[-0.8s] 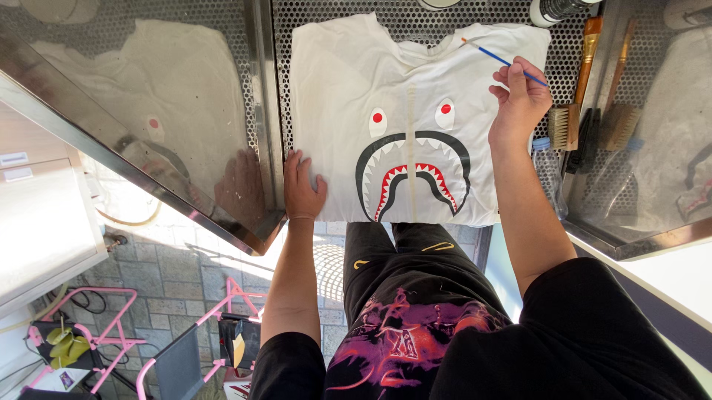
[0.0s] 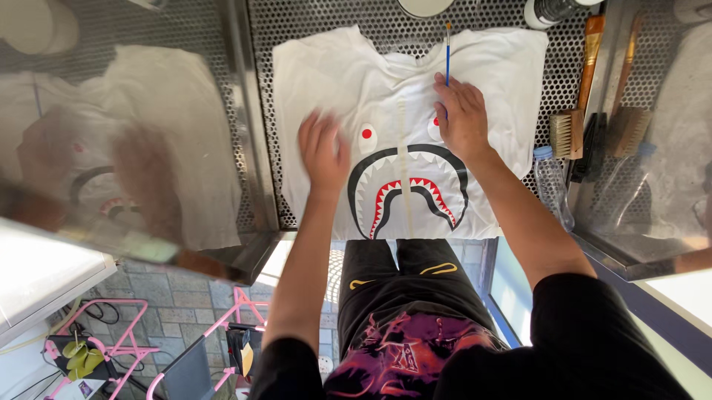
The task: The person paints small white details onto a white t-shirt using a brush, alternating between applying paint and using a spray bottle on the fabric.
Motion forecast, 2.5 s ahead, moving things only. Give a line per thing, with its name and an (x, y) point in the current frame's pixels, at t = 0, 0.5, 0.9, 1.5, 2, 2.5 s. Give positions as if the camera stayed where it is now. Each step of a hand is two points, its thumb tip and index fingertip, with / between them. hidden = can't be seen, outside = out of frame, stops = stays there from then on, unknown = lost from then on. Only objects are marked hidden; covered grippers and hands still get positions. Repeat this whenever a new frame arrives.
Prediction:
white t-shirt with shark print: (403, 139) (400, 144) (400, 146) (400, 146) (400, 146) (403, 187)
thin blue paintbrush: (447, 61) (459, 76) (473, 80) (517, 220) (503, 174) hidden
left hand: (340, 133)/(339, 119) (360, 52)/(352, 50) (361, 125)/(355, 106) (318, 256)/(289, 244) (330, 234)/(313, 224) (333, 258)/(329, 247)
right hand: (437, 104)/(437, 87) (439, 114)/(446, 92) (458, 107)/(458, 88) (483, 244)/(503, 223) (489, 204)/(504, 181) (465, 242)/(463, 238)

